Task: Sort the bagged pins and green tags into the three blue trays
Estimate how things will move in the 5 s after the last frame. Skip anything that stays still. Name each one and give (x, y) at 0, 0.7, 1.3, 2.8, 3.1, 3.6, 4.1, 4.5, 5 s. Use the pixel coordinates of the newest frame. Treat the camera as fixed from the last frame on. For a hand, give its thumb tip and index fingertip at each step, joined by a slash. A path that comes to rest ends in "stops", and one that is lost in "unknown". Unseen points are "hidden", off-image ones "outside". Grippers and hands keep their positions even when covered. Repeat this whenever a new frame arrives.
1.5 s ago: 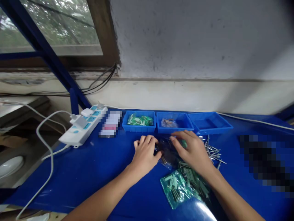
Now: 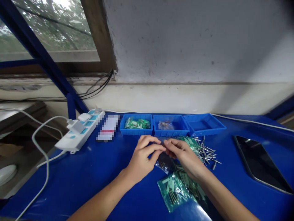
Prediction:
clear bag of pins: hidden (162, 159) (160, 142) hidden hidden hidden hidden hidden hidden
clear bag of pins: hidden hidden hidden (164, 161) (163, 152) (157, 147) (155, 139) (158, 145) (183, 127)
left hand: (159, 149)/(165, 150) (158, 153)/(157, 152) (158, 148)/(159, 149) (161, 159)/(160, 153) (163, 159)/(161, 150) (150, 143)/(155, 147) (149, 137)/(154, 140) (151, 142)/(152, 141) (162, 155)/(163, 140)
right hand: (165, 140)/(167, 153) (184, 131)/(182, 131) (165, 144)/(162, 147) (177, 135)/(176, 129) (169, 141)/(167, 139) (164, 141)/(164, 152) (165, 145)/(162, 143) (163, 144)/(160, 142) (190, 129)/(187, 129)

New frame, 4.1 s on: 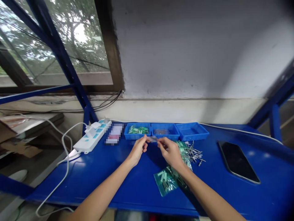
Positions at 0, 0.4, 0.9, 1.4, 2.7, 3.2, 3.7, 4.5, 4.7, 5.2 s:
clear bag of pins: (152, 139) (154, 144) (171, 129) hidden hidden hidden hidden hidden hidden hidden
green bag of pins: (165, 182) (165, 182) (165, 182) (156, 159) (159, 147) (161, 141) (131, 120) hidden hidden hidden
left hand: (148, 138)/(152, 141) (149, 141)/(150, 141) (157, 151)/(158, 140) (154, 153)/(155, 150) (150, 141)/(154, 141) (157, 148)/(161, 147) (132, 123)/(130, 121) (141, 127)/(141, 126) (151, 144)/(156, 145) (151, 149)/(155, 154)
right hand: (159, 143)/(157, 143) (157, 142)/(156, 142) (175, 130)/(174, 131) (163, 137)/(161, 136) (167, 151)/(160, 150) (164, 143)/(160, 147) (161, 150)/(156, 142) (169, 150)/(165, 141) (167, 150)/(165, 141) (165, 146)/(165, 147)

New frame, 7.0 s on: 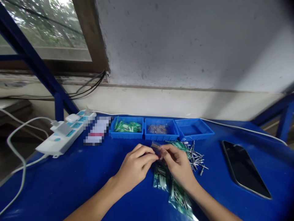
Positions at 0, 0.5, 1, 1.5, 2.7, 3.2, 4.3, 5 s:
clear bag of pins: (157, 150) (154, 150) (193, 119) hidden hidden hidden hidden hidden
green bag of pins: hidden hidden hidden hidden (156, 148) (156, 148) (156, 150) (164, 148)
left hand: (153, 159)/(159, 159) (149, 151)/(153, 151) (161, 172)/(165, 159) (181, 161)/(179, 147) (145, 135)/(149, 131) (146, 133)/(150, 130) (155, 154)/(155, 141) (155, 155)/(161, 154)
right hand: (161, 149)/(159, 154) (159, 156)/(152, 155) (190, 130)/(189, 122) (184, 151)/(182, 142) (176, 135)/(178, 123) (173, 133)/(172, 127) (181, 145)/(169, 133) (165, 148)/(164, 148)

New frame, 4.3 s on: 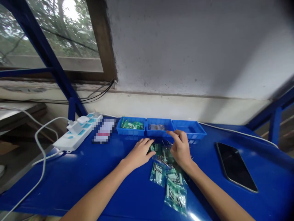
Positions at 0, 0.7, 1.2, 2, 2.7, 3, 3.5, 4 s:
green bag of pins: (156, 149) (162, 144) (155, 139) (151, 137) (159, 145) (155, 142) (118, 117) hidden
left hand: (155, 152)/(155, 140) (155, 151)/(160, 150) (152, 143)/(155, 141) (148, 140)/(149, 140) (151, 146)/(159, 147) (153, 140)/(156, 145) (118, 117)/(115, 119) (131, 119)/(127, 117)
right hand: (178, 143)/(167, 132) (163, 145)/(162, 145) (163, 149)/(158, 145) (170, 149)/(160, 140) (165, 143)/(161, 142) (163, 151)/(154, 147) (164, 148)/(161, 144) (167, 143)/(167, 142)

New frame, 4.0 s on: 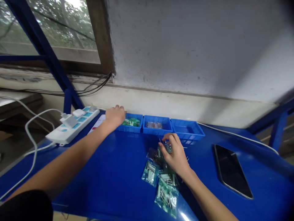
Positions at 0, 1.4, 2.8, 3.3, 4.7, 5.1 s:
green bag of pins: (150, 173) (150, 173) (148, 152) (149, 144) (124, 120) hidden
left hand: (128, 116)/(124, 114) (146, 141)/(151, 149) (146, 152)/(148, 154) (143, 139)/(150, 148) (130, 123)/(131, 127) (137, 129)/(139, 123)
right hand: (163, 143)/(163, 142) (160, 154)/(153, 154) (155, 144)/(153, 156) (160, 151)/(155, 148) (165, 141)/(163, 135) (165, 142)/(163, 137)

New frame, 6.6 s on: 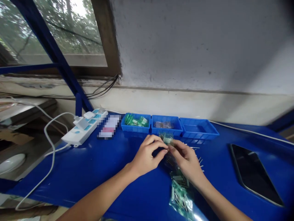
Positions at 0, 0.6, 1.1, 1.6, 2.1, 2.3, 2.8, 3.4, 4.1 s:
green bag of pins: (166, 139) (164, 143) (166, 142) (144, 119) (143, 121) stops
clear bag of pins: hidden hidden hidden hidden (174, 153) (174, 153) (173, 148) (164, 140) (164, 139)
left hand: (165, 149)/(168, 148) (159, 147)/(165, 142) (158, 138)/(163, 144) (141, 116)/(141, 115) (146, 127)/(148, 122) (154, 143)/(159, 142) (165, 147)/(166, 149) (161, 144)/(161, 146) (160, 140)/(161, 140)
right hand: (170, 146)/(166, 145) (169, 148)/(164, 149) (173, 146)/(166, 141) (174, 150)/(165, 145) (180, 139)/(175, 137) (180, 139)/(177, 136) (173, 151)/(168, 138) (169, 143)/(168, 152) (167, 153)/(160, 146)

